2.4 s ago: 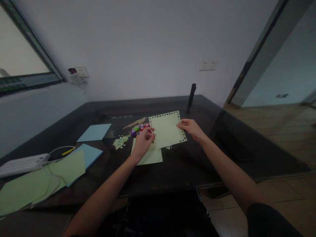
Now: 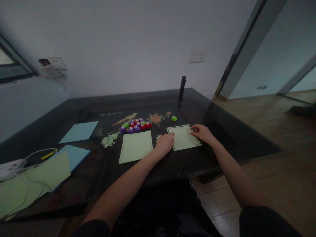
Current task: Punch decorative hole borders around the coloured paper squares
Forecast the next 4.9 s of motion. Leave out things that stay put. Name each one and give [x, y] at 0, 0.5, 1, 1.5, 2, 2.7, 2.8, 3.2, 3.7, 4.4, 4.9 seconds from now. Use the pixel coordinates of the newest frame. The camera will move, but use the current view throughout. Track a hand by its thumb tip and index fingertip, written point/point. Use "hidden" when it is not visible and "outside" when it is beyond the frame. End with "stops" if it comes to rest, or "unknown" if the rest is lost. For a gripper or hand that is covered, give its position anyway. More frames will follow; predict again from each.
light green paper square with punched border: [137, 146] [137, 146] [137, 146] [137, 146] [135, 145] [133, 143] [133, 140] [137, 128] [139, 128] [154, 117] [159, 115]
small purple craft punch: hidden hidden hidden hidden hidden hidden hidden hidden hidden [123, 127] [125, 122]
left hand: [173, 139]/[174, 135] [173, 135]/[174, 130] [129, 134]/[132, 132] [134, 140]/[133, 134] [134, 140]/[132, 132] [129, 131]/[127, 129] [128, 130]/[127, 126] [132, 132]/[133, 134] [133, 132]/[134, 136] [127, 131]/[124, 128] [130, 124]/[127, 121]
right hand: [191, 133]/[191, 130] [191, 130]/[192, 128] [157, 133]/[155, 130] [148, 139]/[149, 132] [149, 138]/[149, 131] [146, 137]/[146, 136] [147, 134]/[147, 133] [151, 125]/[151, 124] [149, 135]/[149, 133] [160, 128]/[159, 127] [162, 128]/[161, 127]

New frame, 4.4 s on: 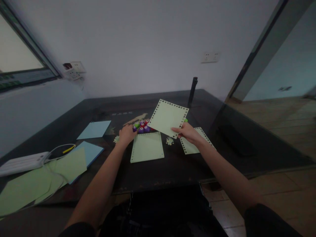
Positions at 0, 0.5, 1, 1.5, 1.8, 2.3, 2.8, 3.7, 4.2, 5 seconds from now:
light green paper square with punched border: [168, 118] [172, 117] [180, 114] [179, 114] [179, 114] [175, 115] stops
small purple craft punch: [133, 127] [137, 122] [166, 134] stops
left hand: [138, 130]/[135, 127] [141, 124]/[139, 121] [167, 133]/[169, 130] [170, 136]/[170, 133] [171, 136]/[170, 134] [172, 137]/[170, 136] [172, 136]/[170, 136] [173, 137]/[171, 136] stops
right hand: [171, 129]/[170, 128] [174, 130]/[173, 129] [177, 129]/[177, 128] [175, 130]/[176, 128] [175, 130]/[175, 128] [173, 132]/[173, 132] [171, 133]/[174, 135] stops

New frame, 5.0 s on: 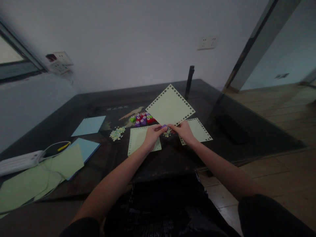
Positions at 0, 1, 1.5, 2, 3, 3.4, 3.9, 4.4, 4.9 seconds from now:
light green paper square with punched border: [170, 107] [172, 107] [178, 104] [179, 103] [205, 97] [208, 103] [206, 103] [192, 114] [187, 119]
small purple craft punch: [164, 126] [166, 127] [166, 130] [164, 132] [171, 123] [175, 112] hidden hidden hidden
left hand: [168, 128]/[168, 127] [169, 129]/[168, 128] [169, 136]/[169, 127] [163, 137]/[168, 128] [174, 125]/[174, 121] [178, 113]/[178, 113] [181, 109]/[181, 109] [177, 116]/[177, 119] [174, 124]/[172, 114]
right hand: [167, 125]/[169, 127] [169, 124]/[171, 127] [173, 120]/[175, 123] [174, 120]/[175, 124] [210, 109]/[210, 107] [213, 115]/[213, 112] [212, 115]/[212, 113] [202, 120]/[201, 119] [200, 121]/[200, 121]

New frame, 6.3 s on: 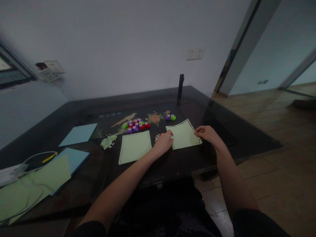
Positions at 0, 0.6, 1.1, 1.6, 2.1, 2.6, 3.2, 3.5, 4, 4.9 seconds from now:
left hand: [172, 140]/[173, 137] [172, 140]/[174, 137] [172, 141]/[174, 138] [173, 141]/[175, 138] [172, 141]/[175, 138] [173, 141]/[174, 138] [128, 134]/[131, 133] [131, 139]/[130, 134] [134, 141]/[131, 134] [134, 142]/[131, 135]
right hand: [194, 134]/[195, 134] [194, 134]/[195, 134] [195, 135]/[196, 134] [195, 135]/[195, 134] [196, 135]/[194, 129] [194, 132]/[193, 128] [170, 125]/[167, 124] [147, 135]/[146, 131] [145, 139]/[145, 133] [148, 130]/[144, 131]

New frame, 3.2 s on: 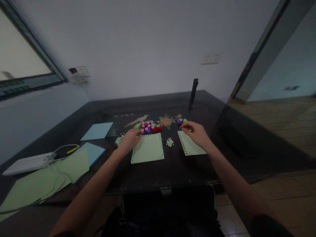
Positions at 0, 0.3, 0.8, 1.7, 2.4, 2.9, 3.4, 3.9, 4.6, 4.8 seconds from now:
light green paper square with punched border: [148, 147] [148, 147] [148, 147] [147, 147] [145, 147] [146, 139] [147, 135] [147, 133] [147, 132] [138, 124]
left hand: [141, 135]/[144, 134] [143, 140]/[142, 135] [145, 142]/[143, 135] [145, 142]/[143, 136] [141, 134]/[139, 132] [139, 132]/[137, 128] [143, 136]/[143, 134] [145, 141]/[146, 135] [146, 142]/[147, 139] [140, 134]/[140, 134]
right hand: [183, 129]/[181, 128] [159, 137]/[158, 133] [157, 141]/[156, 135] [159, 133]/[156, 133] [156, 138]/[159, 136] [157, 133]/[161, 135] [159, 126]/[161, 131] [159, 129]/[161, 130] [160, 127]/[161, 129] [161, 123]/[160, 127]

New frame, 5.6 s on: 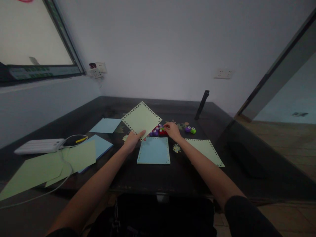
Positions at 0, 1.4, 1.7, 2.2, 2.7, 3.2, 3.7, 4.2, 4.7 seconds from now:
light green paper square with punched border: [142, 120] [153, 127] [158, 128] [157, 128] [158, 127] [158, 127] [161, 130] stops
left hand: [146, 131]/[146, 130] [156, 140]/[156, 138] [160, 142]/[160, 139] [160, 142]/[160, 139] [160, 142]/[160, 138] [161, 143]/[161, 138] [162, 145]/[162, 143] [161, 145]/[161, 143] [161, 146]/[161, 147]

